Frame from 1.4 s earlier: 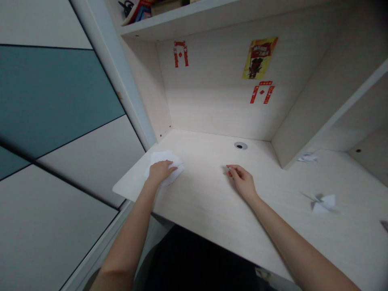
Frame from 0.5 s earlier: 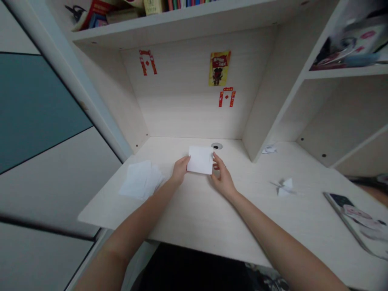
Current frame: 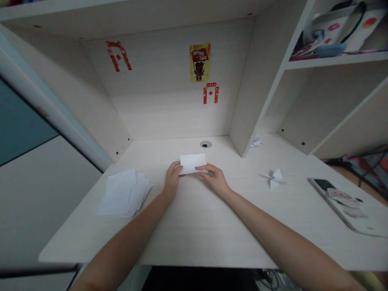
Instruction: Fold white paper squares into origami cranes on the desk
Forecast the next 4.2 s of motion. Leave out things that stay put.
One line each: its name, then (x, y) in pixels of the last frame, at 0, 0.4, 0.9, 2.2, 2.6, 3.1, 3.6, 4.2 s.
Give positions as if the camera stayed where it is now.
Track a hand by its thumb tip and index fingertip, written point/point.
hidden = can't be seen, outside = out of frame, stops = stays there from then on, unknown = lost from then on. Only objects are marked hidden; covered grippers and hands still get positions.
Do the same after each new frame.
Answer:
white paper square: (193, 163) (194, 163) (199, 164) (198, 172) stops
left hand: (183, 167)/(184, 164) (185, 167)/(182, 156) (196, 170)/(191, 161) (196, 171)/(196, 165) (196, 170)/(197, 166) (196, 171)/(194, 163) (196, 171)/(197, 166) (195, 171)/(196, 167)
right hand: (198, 174)/(196, 169) (203, 166)/(202, 169) (206, 164)/(204, 166) (203, 169)/(203, 167) stops

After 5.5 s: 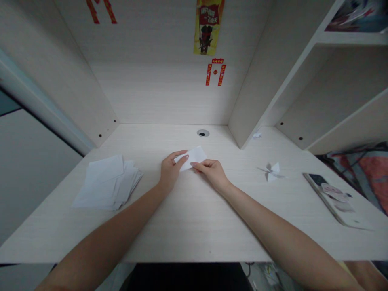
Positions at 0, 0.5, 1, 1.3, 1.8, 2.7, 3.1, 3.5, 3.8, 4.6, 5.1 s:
white paper square: (191, 158) (191, 158) (191, 159) (190, 158) (193, 157) (190, 173) (188, 171) (188, 171) (188, 170) (183, 164) (184, 163)
left hand: (189, 158)/(187, 152) (189, 157)/(186, 152) (188, 157)/(186, 154) (189, 157)/(185, 153) (189, 158)/(187, 151) (193, 162)/(191, 167) (189, 160)/(190, 160) (188, 159)/(189, 158) (188, 158)/(189, 157) (181, 153)/(183, 154) (182, 153)/(184, 152)
right hand: (193, 164)/(195, 170) (198, 159)/(195, 168) (199, 159)/(202, 165) (205, 155)/(203, 164) (197, 161)/(198, 168) (194, 165)/(196, 171) (192, 165)/(196, 174) (192, 165)/(200, 174) (192, 165)/(203, 175) (194, 163)/(195, 167) (197, 160)/(199, 167)

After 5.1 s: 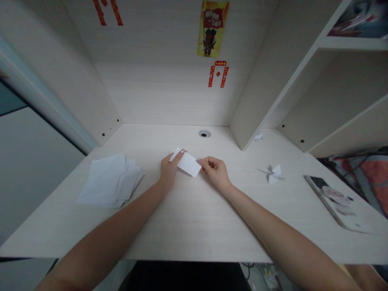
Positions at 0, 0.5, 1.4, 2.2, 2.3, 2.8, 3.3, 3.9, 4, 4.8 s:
white paper square: (186, 163) (191, 153) (194, 156) (192, 154) (194, 155) (194, 155) (191, 155) (194, 150) (193, 151) (197, 156)
left hand: (184, 152)/(186, 152) (191, 156)/(193, 161) (195, 162)/(197, 156) (195, 159)/(196, 158) (194, 158)/(195, 158) (187, 154)/(190, 154) (181, 152)/(185, 151) (187, 154)/(187, 147) (192, 157)/(184, 145) (193, 159)/(187, 157)
right hand: (199, 160)/(200, 167) (202, 159)/(203, 157) (193, 169)/(195, 154) (196, 166)/(197, 154) (198, 164)/(200, 151) (205, 163)/(203, 149) (201, 166)/(196, 155) (204, 156)/(201, 154) (203, 157)/(201, 155) (201, 159)/(200, 159)

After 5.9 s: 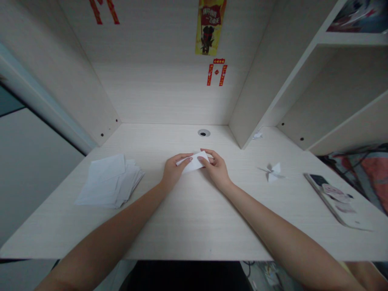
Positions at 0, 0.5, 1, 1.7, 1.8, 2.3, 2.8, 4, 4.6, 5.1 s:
white paper square: (193, 162) (193, 164) (193, 164) (194, 166) (194, 166) (194, 160) (194, 159) (195, 157) (198, 154) (198, 152)
left hand: (192, 159)/(193, 155) (192, 159)/(192, 155) (192, 160)/(192, 155) (194, 161)/(195, 159) (195, 162)/(194, 159) (190, 158)/(190, 154) (191, 158)/(190, 154) (196, 163)/(193, 167) stops
right hand: (200, 159)/(201, 152) (201, 158)/(198, 156) (201, 157)/(198, 154) (202, 157)/(199, 155) (202, 157)/(200, 154) (194, 164)/(196, 168) (195, 163)/(197, 168) (204, 155)/(206, 159) (214, 150)/(210, 159) (202, 156)/(201, 162)

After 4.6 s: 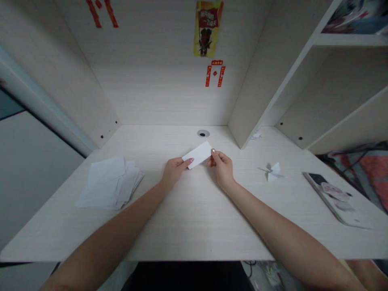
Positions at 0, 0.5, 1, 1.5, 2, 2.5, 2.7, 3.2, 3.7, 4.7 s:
white paper square: (198, 154) (198, 153) (194, 160) (189, 169) (183, 165) (182, 164) (182, 165) (181, 164) (182, 160) (189, 161)
left hand: (194, 160)/(193, 165) (192, 158)/(191, 165) (197, 167)/(197, 167) (192, 161)/(193, 161) (186, 155)/(187, 155) (186, 155)/(187, 156) (186, 155)/(187, 156) (184, 154)/(186, 155) (180, 152)/(183, 153) (189, 157)/(190, 152)
right hand: (214, 150)/(210, 159) (202, 156)/(201, 163) (200, 159)/(199, 166) (193, 166)/(195, 174) (191, 168)/(197, 178) (190, 171)/(194, 182) (190, 171)/(195, 184) (191, 170)/(195, 182) (211, 153)/(207, 165) (191, 172)/(191, 161)

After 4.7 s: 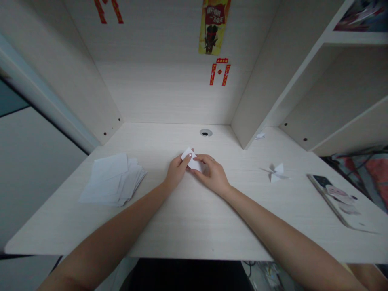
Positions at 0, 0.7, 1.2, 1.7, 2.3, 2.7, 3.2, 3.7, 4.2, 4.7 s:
white paper square: (192, 160) (195, 156) (195, 156) (194, 155) (193, 151) (193, 150) (193, 155) (196, 156) (201, 160) (200, 163)
left hand: (191, 156)/(193, 151) (196, 159)/(199, 159) (189, 156)/(192, 152) (188, 154)/(189, 150) (187, 154)/(186, 148) (197, 160)/(189, 145) (195, 158)/(188, 149) (194, 157)/(193, 154) (203, 169)/(201, 160) (197, 160)/(198, 162)
right hand: (194, 170)/(194, 159) (198, 163)/(197, 163) (206, 155)/(205, 158) (207, 156)/(210, 147) (198, 165)/(198, 155) (203, 157)/(202, 159) (201, 159)/(202, 162) (203, 159)/(206, 153) (206, 157)/(212, 146) (201, 161)/(204, 152)

